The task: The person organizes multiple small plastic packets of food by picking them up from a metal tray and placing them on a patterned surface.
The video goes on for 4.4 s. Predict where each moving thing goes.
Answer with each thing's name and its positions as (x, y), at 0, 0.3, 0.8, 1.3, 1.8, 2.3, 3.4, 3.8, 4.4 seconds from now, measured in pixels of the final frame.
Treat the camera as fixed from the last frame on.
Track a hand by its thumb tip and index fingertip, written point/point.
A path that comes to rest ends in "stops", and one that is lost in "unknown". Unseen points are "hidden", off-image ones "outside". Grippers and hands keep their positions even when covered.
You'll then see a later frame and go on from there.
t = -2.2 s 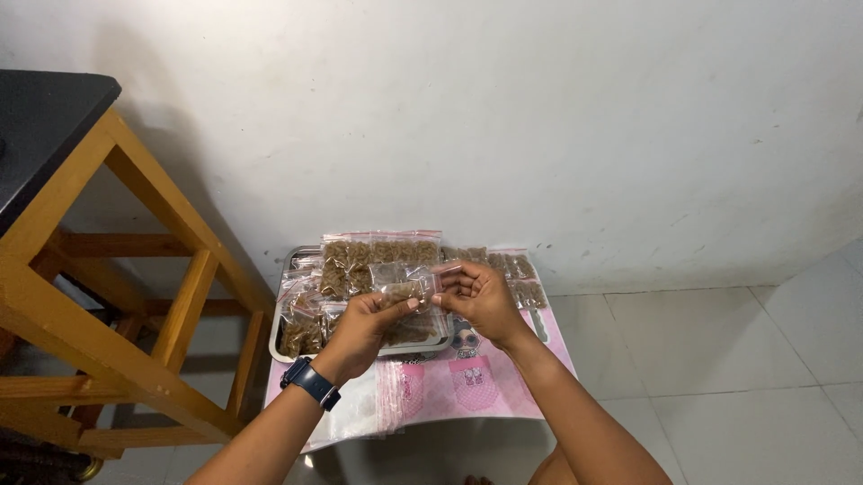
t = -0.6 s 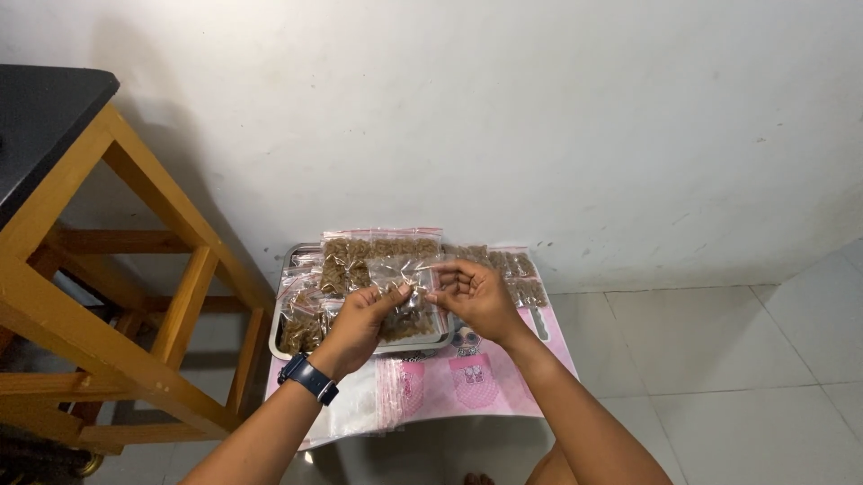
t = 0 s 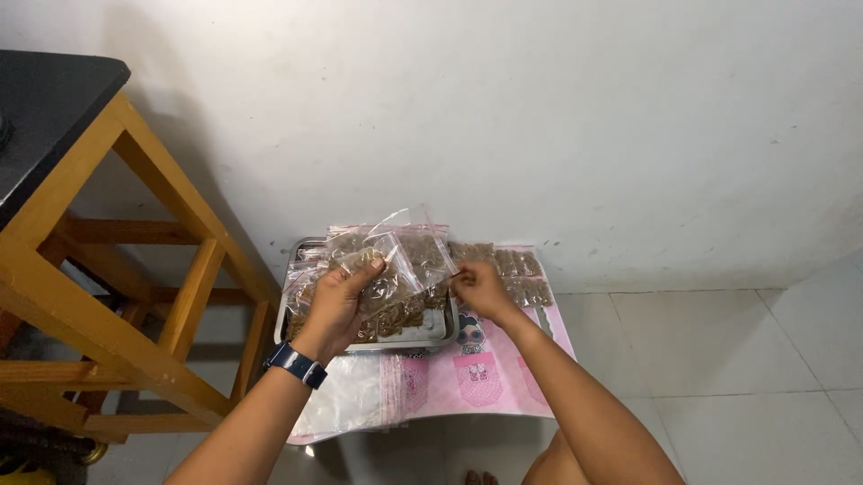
clear zip bag of brown food packets: (384, 273) (388, 266) (390, 271) (399, 283) (400, 285) (397, 287) (399, 291) (406, 300) (405, 302)
small clear packet of brown food: hidden hidden hidden hidden hidden hidden (491, 264) (469, 274) (460, 281)
left hand: (377, 260)/(380, 264) (379, 264)/(381, 267) (388, 264)/(387, 265) (396, 274)/(395, 270) (393, 275)/(394, 275) (390, 278)/(392, 277) (387, 275)/(391, 282) (399, 285)/(403, 287) (399, 285)/(404, 290)
right hand: (449, 281)/(446, 272) (431, 313)/(426, 310) (424, 319)/(427, 314) (404, 330)/(409, 318) (404, 319)/(405, 306) (413, 327)/(418, 321) (477, 266)/(484, 254) (454, 286)/(465, 267) (463, 277)/(467, 262)

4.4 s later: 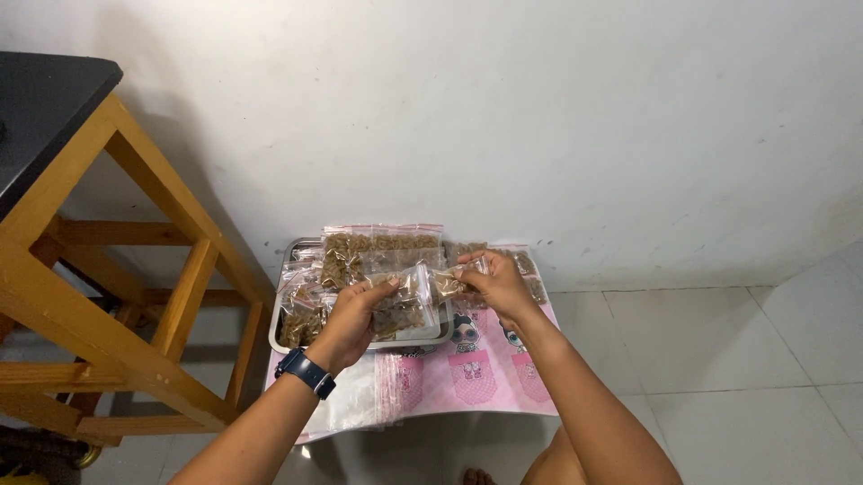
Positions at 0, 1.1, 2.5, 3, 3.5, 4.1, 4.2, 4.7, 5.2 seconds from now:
small clear packet of brown food: (453, 280) (429, 275) (408, 280) (405, 284) hidden hidden hidden hidden hidden
left hand: (393, 284)/(398, 289) (394, 274)/(407, 289) (414, 291)/(414, 304) (415, 295)/(417, 305) (411, 291)/(414, 294) (410, 289)/(414, 291) (407, 290)/(413, 293) (403, 277)/(401, 302) (404, 275)/(410, 293)
right hand: (456, 276)/(460, 261) (444, 281)/(452, 255) (439, 292)/(450, 242) (433, 293)/(441, 245) (444, 281)/(466, 259) (430, 300)/(438, 282) (430, 300)/(439, 280) (429, 302)/(435, 277) (433, 322)/(431, 276)

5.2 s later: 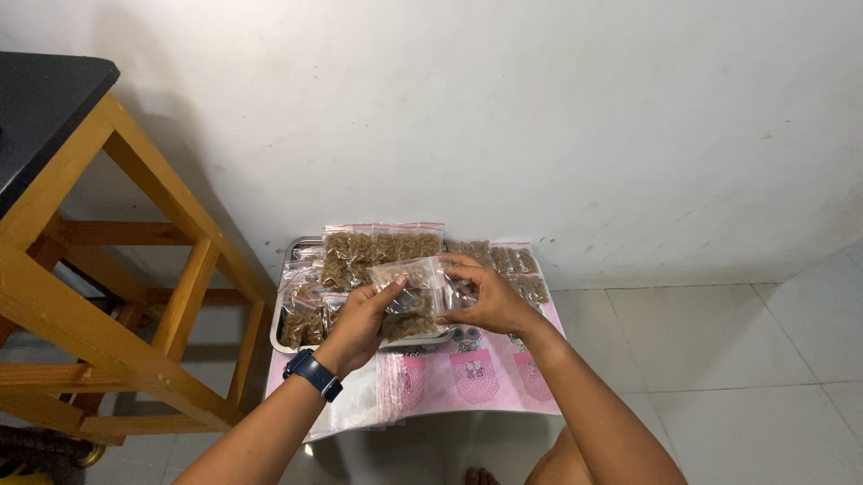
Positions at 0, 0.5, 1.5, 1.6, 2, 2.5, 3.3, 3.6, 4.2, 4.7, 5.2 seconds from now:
clear zip bag of brown food packets: (409, 298) (408, 296) (417, 304) (417, 304) (415, 303) (415, 302) (411, 287) (411, 287) (422, 285) (439, 292) (439, 301)
left hand: (406, 276)/(412, 294) (402, 278)/(409, 292) (419, 293)/(422, 299) (416, 295)/(420, 302) (418, 294)/(422, 299) (417, 293)/(421, 295) (401, 276)/(407, 286) (406, 280)/(411, 291) (412, 280)/(416, 279) (411, 285)/(409, 274) (428, 310)/(419, 308)
right hand: (435, 323)/(433, 277) (440, 318)/(444, 298) (429, 299)/(429, 288) (427, 300)/(427, 290) (433, 289)/(442, 286) (438, 291)/(446, 284) (434, 272)/(431, 259) (424, 276)/(429, 278) (430, 265)/(434, 271) (445, 274)/(451, 267) (441, 286)/(443, 273)

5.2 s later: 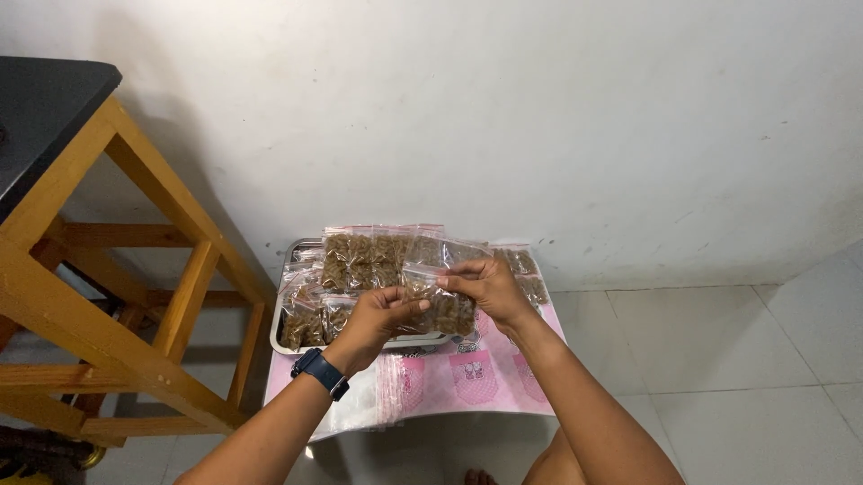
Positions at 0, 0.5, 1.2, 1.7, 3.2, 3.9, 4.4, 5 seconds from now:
right hand: (440, 284)/(442, 272) (435, 291)/(436, 273) (435, 296)/(437, 261) (447, 288)/(446, 269) (475, 299)/(457, 300) (460, 299)/(457, 299) (462, 293)/(459, 296) (454, 304)/(459, 300)

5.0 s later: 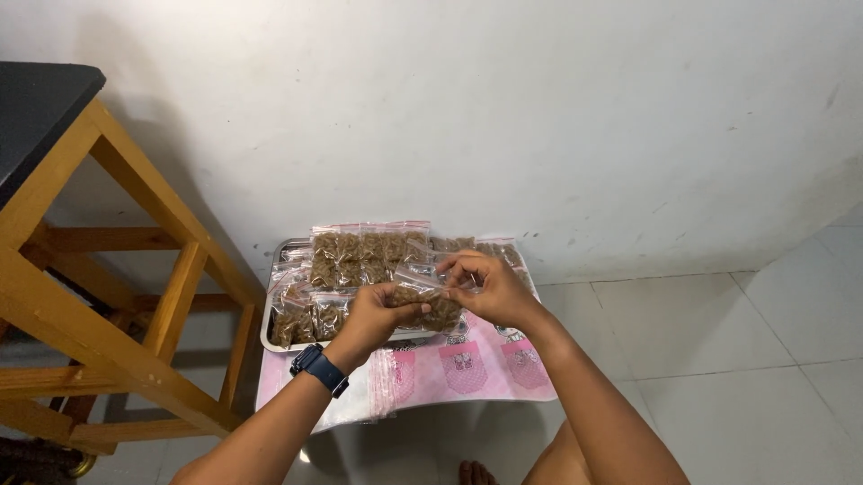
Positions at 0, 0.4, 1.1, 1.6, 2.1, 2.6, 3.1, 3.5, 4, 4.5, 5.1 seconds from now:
clear zip bag of brown food packets: (425, 302) (428, 294) (430, 278) (437, 272) (436, 281) (435, 287) (436, 290) (433, 294) (429, 299) stops
left hand: (428, 311)/(422, 302) (430, 303)/(424, 292) (431, 291)/(423, 278) (440, 280)/(429, 267) (416, 265)/(415, 259) (401, 260)/(408, 252) (398, 256)/(409, 249) (391, 261)/(402, 245) (380, 270)/(392, 260) (393, 270)/(408, 278) (407, 296)/(395, 301)
right hand: (446, 300)/(451, 296) (452, 279)/(483, 200) (446, 257)/(454, 242) (451, 250)/(458, 238) (450, 262)/(456, 250) (450, 267)/(456, 251) (469, 262)/(462, 250) (471, 263)/(463, 253) (476, 271)/(467, 267) stops

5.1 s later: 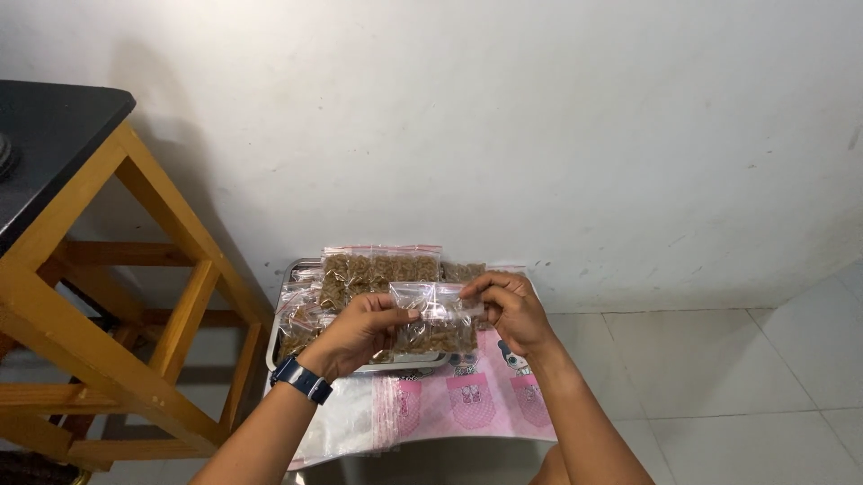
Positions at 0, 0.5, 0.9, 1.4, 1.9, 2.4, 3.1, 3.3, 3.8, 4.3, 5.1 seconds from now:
clear zip bag of brown food packets: (433, 319) (419, 298) (453, 310) (447, 296) (436, 295) (430, 304) (431, 309) (427, 312) (428, 314) stops
left hand: (412, 316)/(399, 320) (413, 311)/(412, 294) (416, 325)/(441, 307) (401, 308)/(446, 286) (408, 286)/(409, 289) (416, 310)/(412, 289) (417, 314)/(412, 295) (424, 318)/(415, 299) (417, 320)/(406, 282) stops
right hand: (485, 297)/(472, 292) (485, 268)/(478, 264) (485, 260)/(457, 280) (471, 286)/(468, 262) (461, 290)/(463, 262) (452, 296)/(449, 278) (446, 302)/(448, 291) (441, 307)/(443, 293) (444, 310)/(445, 275) (444, 307)/(445, 283) (446, 312)/(448, 272)

